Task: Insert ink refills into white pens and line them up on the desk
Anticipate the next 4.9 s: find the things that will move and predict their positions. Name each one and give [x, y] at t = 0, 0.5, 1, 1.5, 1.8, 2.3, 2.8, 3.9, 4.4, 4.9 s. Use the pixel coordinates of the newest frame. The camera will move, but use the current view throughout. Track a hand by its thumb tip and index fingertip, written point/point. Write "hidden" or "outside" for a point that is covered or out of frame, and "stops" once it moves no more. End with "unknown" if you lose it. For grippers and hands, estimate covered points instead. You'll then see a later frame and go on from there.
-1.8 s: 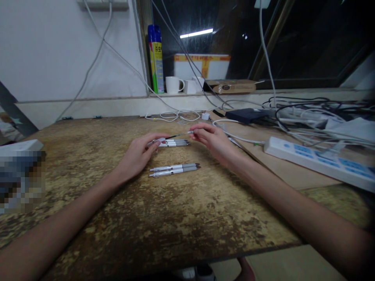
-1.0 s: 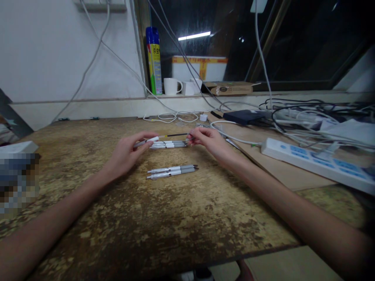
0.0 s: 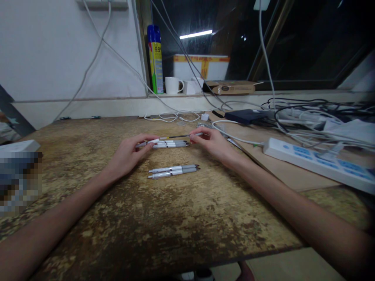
white pen: [149, 142] [150, 142] [150, 142] [150, 142] [151, 142] [151, 141] [152, 141] [153, 142] [153, 142] [156, 147]
gray pen grip section: [196, 134] [197, 135] [194, 142] [195, 142] [194, 139] [197, 134] [197, 134] [194, 142] [195, 140] [189, 140]
left hand: [155, 144]/[160, 140] [156, 144]/[161, 140] [156, 144]/[161, 140] [156, 144]/[161, 140] [156, 144]/[160, 140] [154, 142]/[159, 140] [153, 142]/[158, 140] [155, 143]/[162, 140] [155, 142]/[161, 139] [163, 148]/[167, 143]
right hand: [189, 137]/[189, 139] [190, 134]/[190, 139] [192, 129]/[193, 142] [193, 129]/[194, 142] [191, 132]/[192, 141] [189, 137]/[189, 137] [189, 136]/[189, 137] [192, 131]/[192, 142] [190, 132]/[190, 141] [182, 142]/[181, 144]

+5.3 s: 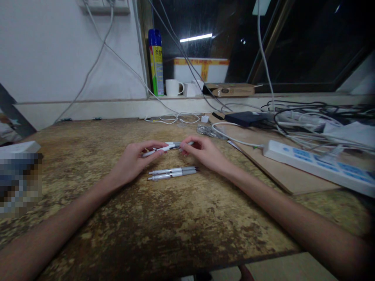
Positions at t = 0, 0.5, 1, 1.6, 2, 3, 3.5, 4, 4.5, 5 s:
white pen: [157, 151] [156, 149] [156, 148] [161, 151] [166, 154] [166, 152] [167, 153] [166, 153] [163, 149] [159, 149]
left hand: [167, 152]/[169, 147] [164, 149]/[167, 146] [164, 150]/[167, 146] [167, 152]/[171, 149] [170, 156]/[175, 152] [170, 155]/[174, 150] [171, 157]/[174, 150] [169, 156]/[173, 152] [166, 153]/[164, 149] [162, 141]/[169, 144]
right hand: [181, 145]/[181, 151] [191, 137]/[187, 138] [189, 138]/[186, 137] [178, 149]/[176, 147] [178, 144]/[176, 149] [179, 147]/[174, 149] [178, 146]/[173, 150] [179, 147]/[173, 149] [180, 144]/[176, 147] [177, 142]/[172, 140]

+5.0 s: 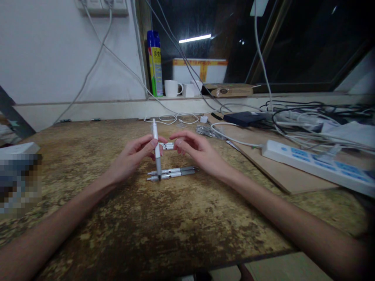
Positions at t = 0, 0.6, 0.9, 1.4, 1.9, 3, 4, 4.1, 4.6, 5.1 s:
white pen: [157, 149] [180, 148] [200, 142] [200, 140] [199, 140] [201, 138] [203, 135] [199, 137] [172, 155] [167, 164]
left hand: [160, 142]/[167, 144] [160, 144]/[167, 144] [156, 145]/[162, 145] [156, 154]/[160, 156] [158, 157]/[163, 160] [158, 157]/[162, 161] [161, 151]/[165, 144] [163, 152]/[166, 143] [168, 157]/[169, 156] [158, 164]/[159, 168]
right hand: [175, 142]/[170, 141] [190, 124]/[187, 131] [217, 109]/[217, 124] [215, 111]/[214, 122] [216, 113]/[213, 120] [218, 110]/[214, 117] [203, 115]/[204, 119] [191, 125]/[191, 124] [172, 161]/[172, 156] [177, 164]/[178, 165]

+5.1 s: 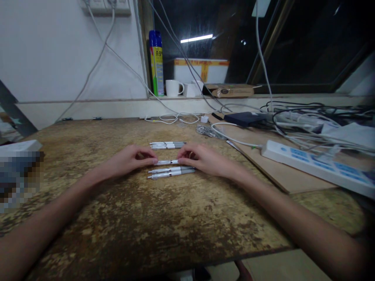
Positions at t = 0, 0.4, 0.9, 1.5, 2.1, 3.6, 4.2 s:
left hand: [159, 162]/[160, 166] [157, 167]/[161, 168] [156, 153]/[158, 154] [154, 155]/[157, 153] [165, 155]/[168, 152] [165, 152]/[168, 153] [167, 152]/[165, 162]
right hand: [178, 163]/[178, 164] [177, 162]/[176, 165] [190, 151]/[184, 149] [189, 151]/[185, 150] [180, 150]/[179, 152] [177, 151]/[177, 158] [176, 152]/[175, 157]

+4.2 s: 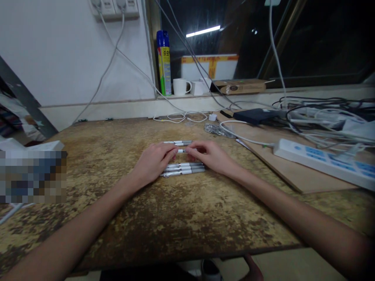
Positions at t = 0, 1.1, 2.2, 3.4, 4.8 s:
white pen: [179, 151] [181, 153] [168, 147] [161, 146] [158, 147]
left hand: [178, 151]/[176, 160] [180, 151]/[177, 163] [174, 148]/[180, 146] [166, 148]/[168, 145] [161, 150]/[166, 144]
right hand: [186, 151]/[185, 155] [186, 151]/[184, 151] [197, 139]/[195, 143] [199, 134]/[200, 148] [193, 144]/[193, 143]

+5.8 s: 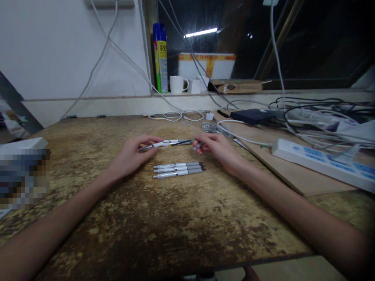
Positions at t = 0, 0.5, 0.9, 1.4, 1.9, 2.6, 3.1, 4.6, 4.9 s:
white pen: [153, 146] [154, 146] [155, 145] [161, 150] [160, 149] [160, 149] [164, 152] [169, 152] [169, 153]
gray pen grip section: [198, 146] [199, 145] [200, 145] [192, 144] [191, 147] [194, 140] [186, 146] hidden hidden
left hand: [159, 148]/[164, 143] [161, 148]/[164, 143] [162, 147]/[165, 143] [167, 151]/[171, 147] [167, 150]/[170, 147] [167, 150]/[170, 146] [172, 153]/[175, 150] stops
right hand: [194, 135]/[193, 146] [197, 134]/[195, 146] [197, 132]/[195, 145] [185, 144]/[185, 150] [190, 140]/[187, 147] [189, 143]/[186, 140] [181, 149]/[178, 148] [183, 146]/[178, 150] [183, 145]/[178, 149]

